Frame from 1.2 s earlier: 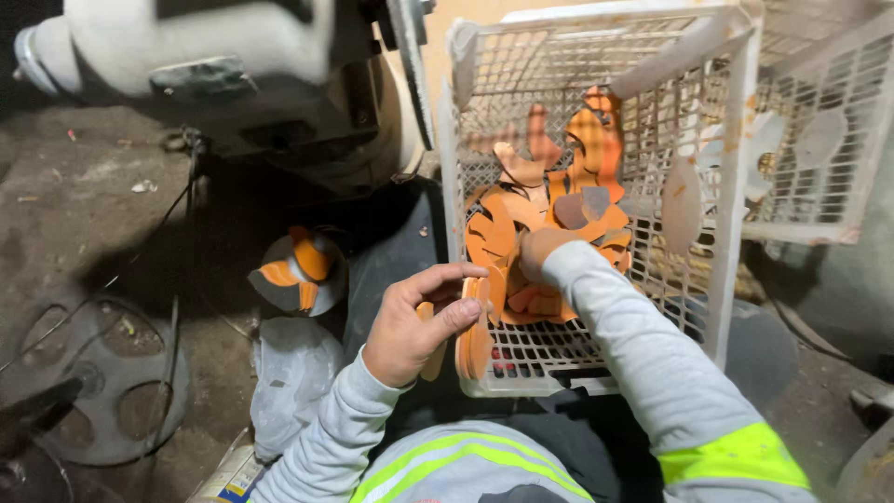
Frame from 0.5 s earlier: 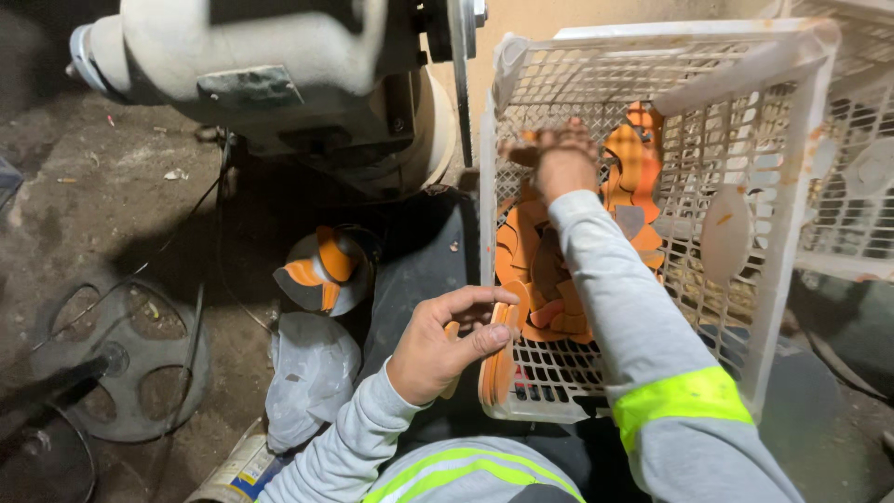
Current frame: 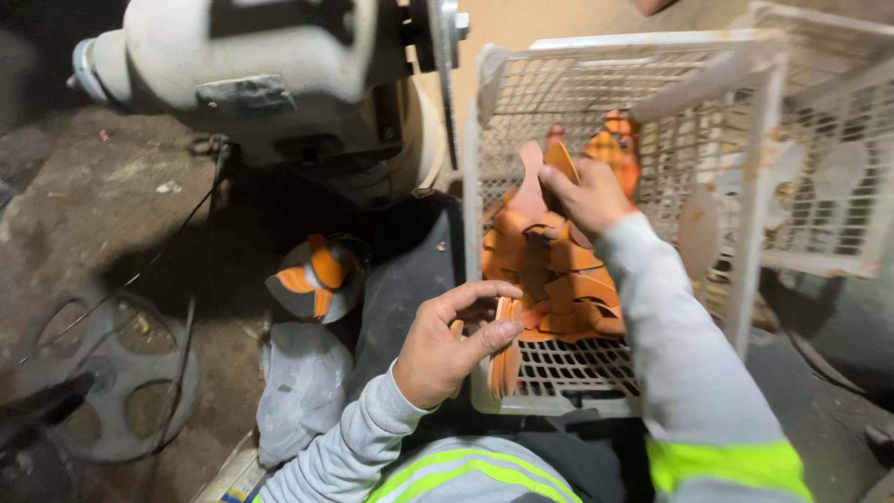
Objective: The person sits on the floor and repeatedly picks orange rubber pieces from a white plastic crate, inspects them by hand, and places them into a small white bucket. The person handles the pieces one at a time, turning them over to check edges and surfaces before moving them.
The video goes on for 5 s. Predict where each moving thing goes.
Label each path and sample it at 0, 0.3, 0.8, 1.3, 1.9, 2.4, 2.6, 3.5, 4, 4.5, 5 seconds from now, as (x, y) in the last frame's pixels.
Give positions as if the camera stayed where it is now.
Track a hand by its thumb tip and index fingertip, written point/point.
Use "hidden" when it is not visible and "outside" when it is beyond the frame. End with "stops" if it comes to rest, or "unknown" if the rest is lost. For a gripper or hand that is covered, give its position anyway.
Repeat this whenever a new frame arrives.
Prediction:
stack of orange rubber pieces: (504, 349) (579, 341) (580, 345) (569, 351) (565, 353) (567, 350) (566, 350) (572, 219) (572, 221) (566, 229) (574, 225)
reddish-brown curved rubber piece: (529, 183) (824, 344) (793, 387) outside hidden hidden hidden hidden hidden hidden hidden
curved orange rubber piece: (562, 163) (685, 256) (641, 315) (590, 345) hidden hidden hidden hidden hidden hidden hidden
left hand: (513, 330)/(516, 298) (595, 325)/(598, 291) (597, 332)/(596, 301) (582, 322)/(586, 297) (561, 315)/(573, 294) (564, 314)/(572, 295) (563, 313)/(571, 295) (575, 179)/(578, 173) (577, 184)/(580, 169) (574, 193)/(572, 175) (580, 193)/(580, 175)
right hand: (549, 173)/(555, 192) (660, 257)/(642, 264) (634, 300)/(637, 301) (639, 333)/(639, 318) (572, 387)/(597, 347) (591, 390)/(591, 349) (591, 389)/(589, 350) (577, 328)/(569, 306) (522, 297)/(525, 284) (520, 306)/(518, 292) (520, 311)/(510, 289)

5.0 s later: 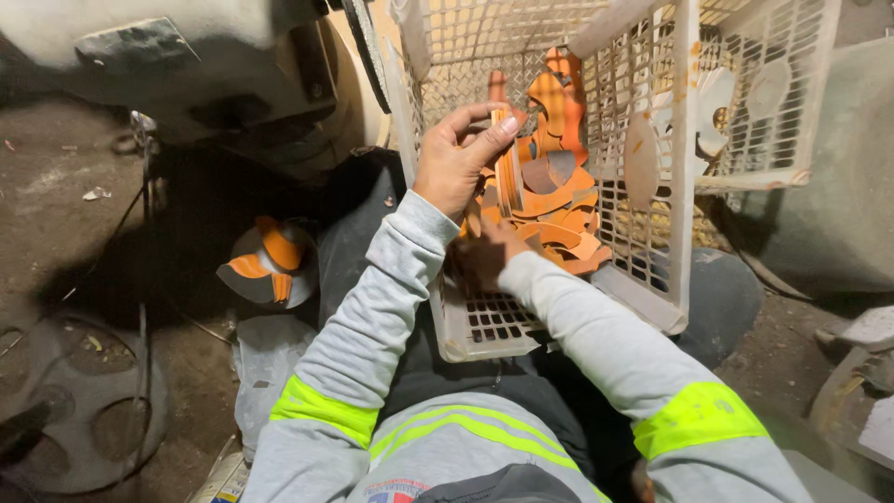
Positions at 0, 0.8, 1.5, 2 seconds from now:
right hand: (478, 268)/(465, 249) (487, 290)/(483, 271) (473, 216)/(471, 197) (453, 193)/(455, 166)

